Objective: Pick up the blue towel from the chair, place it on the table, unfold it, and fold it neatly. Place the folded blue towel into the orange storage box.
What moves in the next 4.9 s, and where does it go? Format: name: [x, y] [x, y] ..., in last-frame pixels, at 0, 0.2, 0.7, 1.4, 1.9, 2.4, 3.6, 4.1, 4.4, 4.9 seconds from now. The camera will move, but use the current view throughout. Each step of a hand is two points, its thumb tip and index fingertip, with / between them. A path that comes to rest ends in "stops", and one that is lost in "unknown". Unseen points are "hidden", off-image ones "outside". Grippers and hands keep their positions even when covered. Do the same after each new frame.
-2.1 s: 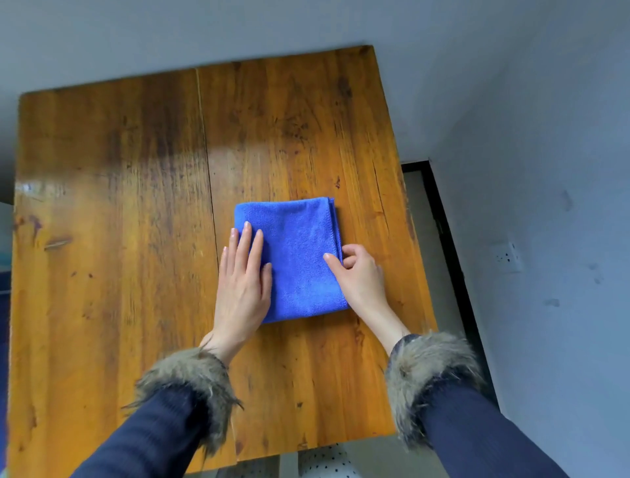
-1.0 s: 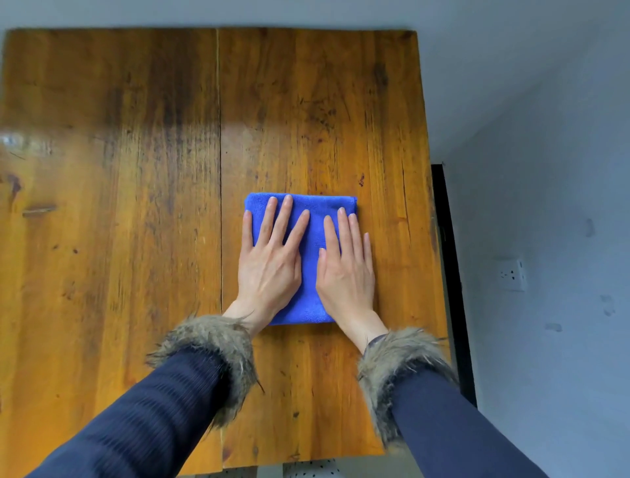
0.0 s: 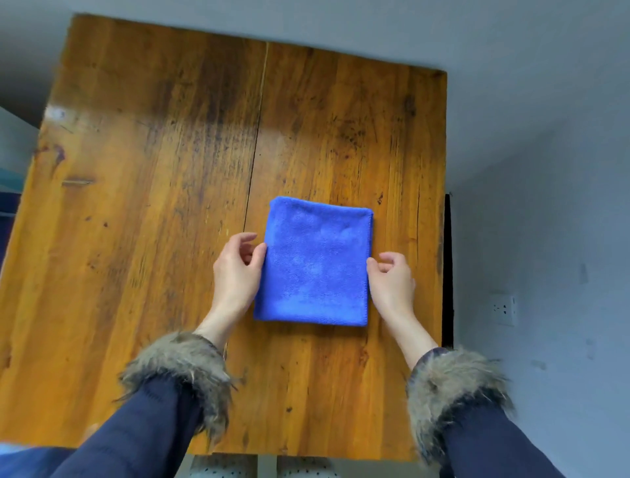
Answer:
folded blue towel: [316, 262] [316, 262] [303, 279] outside hidden hidden outside outside stops
left hand: [261, 243]/[256, 234] [274, 245]/[266, 244] [261, 281]/[261, 279] outside unknown
right hand: [370, 258]/[374, 255] [359, 257]/[361, 276] [343, 268]/[343, 268] outside unknown

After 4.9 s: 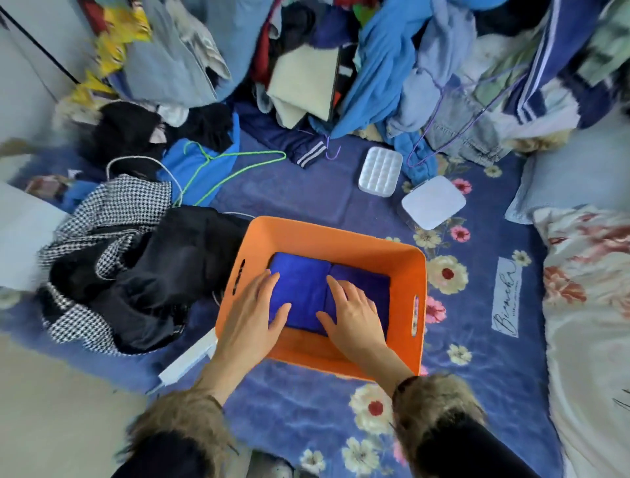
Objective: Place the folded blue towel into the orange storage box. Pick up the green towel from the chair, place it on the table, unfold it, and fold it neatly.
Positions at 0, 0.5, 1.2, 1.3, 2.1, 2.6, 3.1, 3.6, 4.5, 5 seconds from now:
left hand: [285, 304]/[274, 274] outside unknown
right hand: [317, 308]/[329, 271] outside unknown

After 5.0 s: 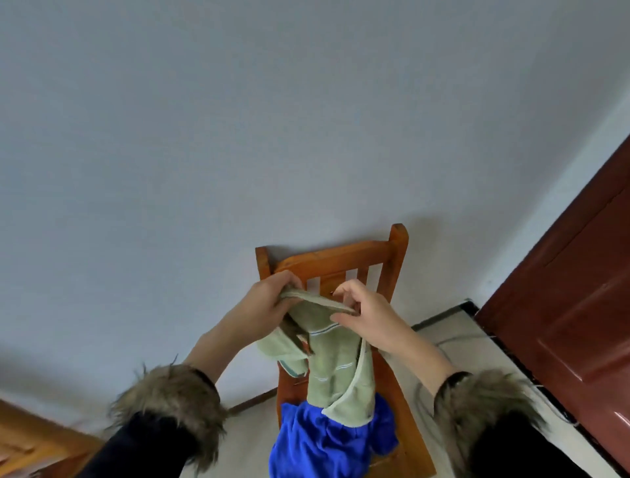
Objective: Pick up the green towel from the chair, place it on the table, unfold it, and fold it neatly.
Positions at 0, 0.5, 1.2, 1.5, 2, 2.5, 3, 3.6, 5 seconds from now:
green striped towel: [330, 350] [168, 424] hidden hidden hidden hidden hidden hidden hidden
left hand: [295, 293]/[302, 291] [7, 446]/[33, 443] unknown
right hand: [328, 314]/[331, 299] [209, 338]/[209, 352] unknown

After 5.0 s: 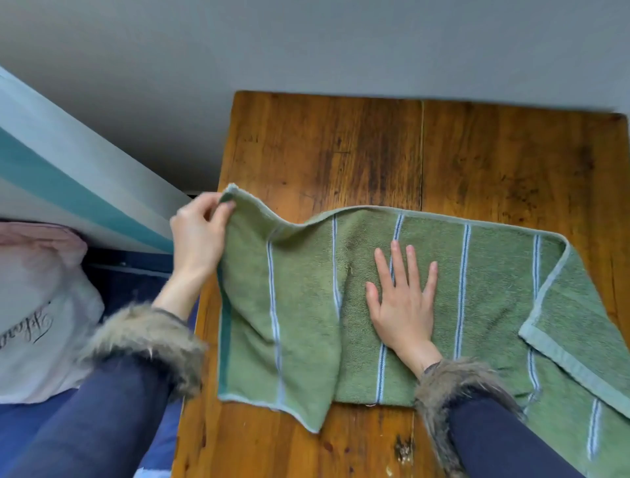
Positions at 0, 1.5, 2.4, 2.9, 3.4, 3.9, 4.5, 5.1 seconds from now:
green striped towel: [418, 315] [408, 317] [435, 321] [449, 320] [428, 318] [426, 334] stops
left hand: [231, 200]/[234, 201] [291, 323]/[280, 284] [488, 292]/[490, 254] [502, 319]/[504, 278] [478, 356]/[472, 312] [474, 433]/[457, 375] [402, 402]/[400, 358] [191, 314]/[179, 303]
right hand: [370, 283]/[381, 250] [364, 289]/[375, 253] outside/[626, 299] [589, 346]/[605, 310] [514, 449]/[496, 406] [523, 453]/[506, 404] [488, 413]/[489, 362] [288, 354]/[288, 300]

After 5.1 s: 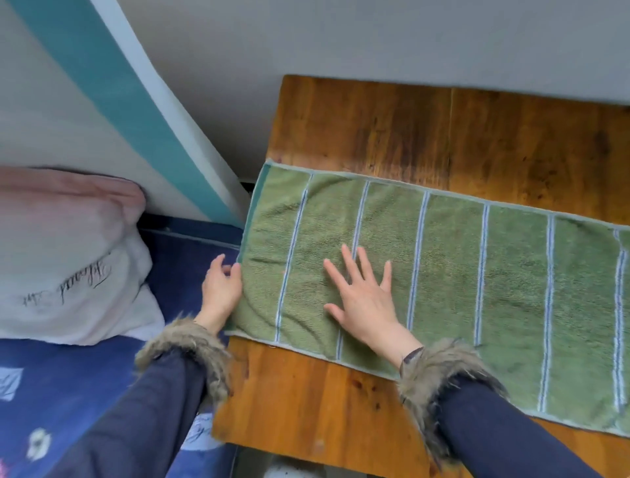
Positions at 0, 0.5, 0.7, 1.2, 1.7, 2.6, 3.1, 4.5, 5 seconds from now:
green striped towel: [448, 291] [413, 278] [398, 273] [472, 301] [477, 298] [484, 299] [489, 306] [441, 364] [456, 374]
left hand: [238, 264]/[225, 256] [200, 251]/[202, 251] [207, 237]/[209, 236] [470, 236]/[477, 239] [549, 332]/[551, 314] [486, 392]/[496, 324] [488, 398]/[487, 328] [436, 366]/[431, 338] [460, 291]/[466, 291]
right hand: [323, 302]/[326, 254] [282, 295]/[289, 244] [281, 278]/[286, 240] [507, 307]/[494, 291] [593, 343]/[570, 345] outside [620, 419]/[613, 420] [580, 338]/[593, 359] [617, 359]/[613, 361]

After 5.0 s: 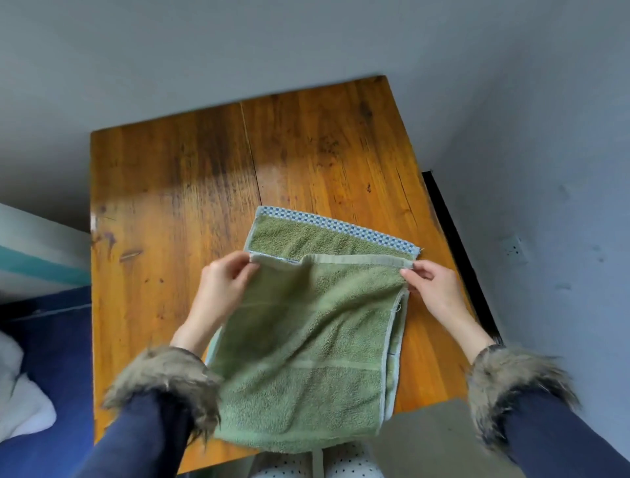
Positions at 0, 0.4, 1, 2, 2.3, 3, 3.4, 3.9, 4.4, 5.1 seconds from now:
green striped towel: [310, 333] [320, 318] [319, 310] [221, 72] [183, 70] [174, 114] [184, 101] [275, 307] [273, 281] [280, 273]
left hand: [255, 264]/[261, 262] [255, 206]/[258, 208] [270, 216]/[268, 213] outside outside outside outside [179, 351]/[182, 359] [168, 268]/[174, 269] [192, 245]/[188, 243]
right hand: [400, 270]/[399, 272] [423, 249]/[425, 249] [400, 247]/[404, 247] outside outside outside [386, 28]/[368, 39] [386, 289]/[385, 301] [364, 215]/[358, 221] [346, 204]/[349, 203]

